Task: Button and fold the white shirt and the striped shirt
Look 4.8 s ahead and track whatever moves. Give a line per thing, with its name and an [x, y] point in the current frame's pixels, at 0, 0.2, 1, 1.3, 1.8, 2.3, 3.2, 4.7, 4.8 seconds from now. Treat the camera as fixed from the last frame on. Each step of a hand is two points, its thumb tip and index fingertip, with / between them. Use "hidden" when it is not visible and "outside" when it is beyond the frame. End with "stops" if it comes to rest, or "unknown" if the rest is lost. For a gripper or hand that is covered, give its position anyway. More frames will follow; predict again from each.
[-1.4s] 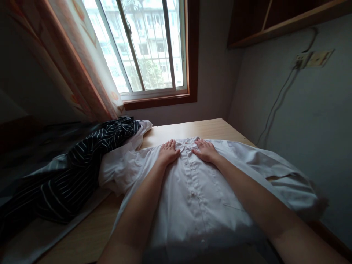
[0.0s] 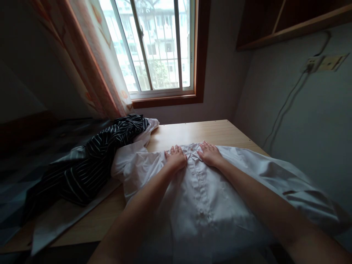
left hand: [184, 155]/[181, 148] [184, 154]/[185, 145] [185, 155]/[189, 153] [186, 155]/[189, 159] [189, 154]/[189, 157] [189, 154]/[191, 154] [191, 154]/[190, 154] stops
right hand: [198, 152]/[200, 145] [198, 151]/[200, 144] [193, 160]/[196, 156] [198, 161]/[194, 157] [199, 158]/[198, 157] [196, 157]/[197, 158] [196, 152]/[196, 153] [193, 153]/[193, 153] [193, 153]/[193, 153]

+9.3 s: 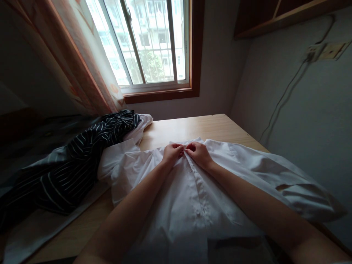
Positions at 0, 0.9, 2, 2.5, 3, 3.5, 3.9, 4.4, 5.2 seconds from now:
left hand: [185, 148]/[185, 149] [186, 146]/[183, 145] [187, 149]/[182, 146] [181, 151]/[184, 148] [181, 154]/[183, 151] [180, 153]/[181, 154] [177, 147]/[178, 148] [184, 154]/[187, 151] [185, 154]/[179, 146]
right hand: [187, 150]/[186, 151] [187, 148]/[187, 149] [189, 153]/[185, 155] [193, 152]/[190, 150] [192, 153]/[190, 154] [192, 153]/[189, 154] [192, 153]/[187, 153] [197, 151]/[191, 155] [194, 153]/[191, 147]

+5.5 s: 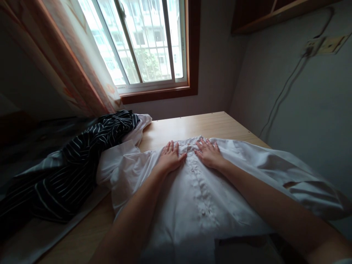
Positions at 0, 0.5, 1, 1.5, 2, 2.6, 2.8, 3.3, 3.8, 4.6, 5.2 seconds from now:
white button-up shirt: [203, 205] [200, 191] [197, 180] stops
left hand: [186, 153]/[177, 143] [184, 146]/[176, 138] [182, 140]/[175, 133] [180, 139]/[173, 132] [175, 146]/[165, 138] [174, 146]/[165, 140] [174, 146]/[170, 140] [173, 141]/[170, 136] [173, 140]/[169, 135] [173, 141]/[169, 136] [174, 145]/[176, 146]

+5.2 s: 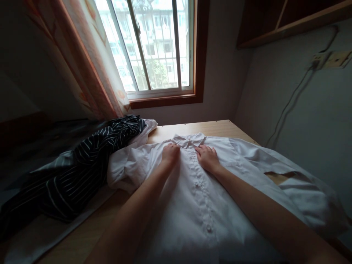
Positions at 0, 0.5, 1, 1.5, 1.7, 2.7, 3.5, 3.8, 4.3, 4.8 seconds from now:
left hand: [178, 150]/[180, 152] [187, 157]/[189, 157] [188, 160]/[190, 159] [189, 158]/[189, 159] [189, 158]/[189, 159] [190, 159]/[189, 159] [191, 158]/[189, 159] [190, 158]/[189, 162] stops
right hand: [198, 153]/[194, 150] [196, 156]/[194, 156] [190, 161]/[197, 164] [194, 163]/[196, 162] [195, 162]/[196, 160] [196, 156]/[197, 156] [193, 158]/[192, 159] stops

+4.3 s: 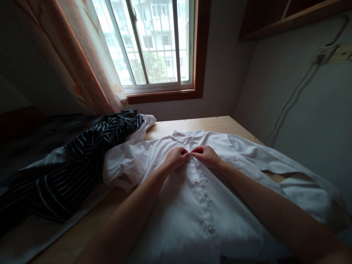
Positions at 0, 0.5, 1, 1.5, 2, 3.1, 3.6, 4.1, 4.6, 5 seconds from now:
left hand: [189, 154]/[188, 158] [190, 154]/[188, 160] [191, 155]/[188, 161] [191, 149]/[188, 159] [189, 153]/[187, 160] [188, 154]/[188, 159] [190, 156]/[188, 160] [182, 150]/[185, 147] [186, 153]/[189, 148] [188, 153]/[191, 145]
right hand: [191, 154]/[190, 155] [192, 153]/[190, 154] [192, 155]/[190, 155] [191, 154]/[189, 155] [192, 155]/[189, 156] [190, 151]/[191, 156] [190, 151]/[191, 157] [189, 154]/[194, 159] [194, 163]/[193, 166] [195, 164]/[194, 168]

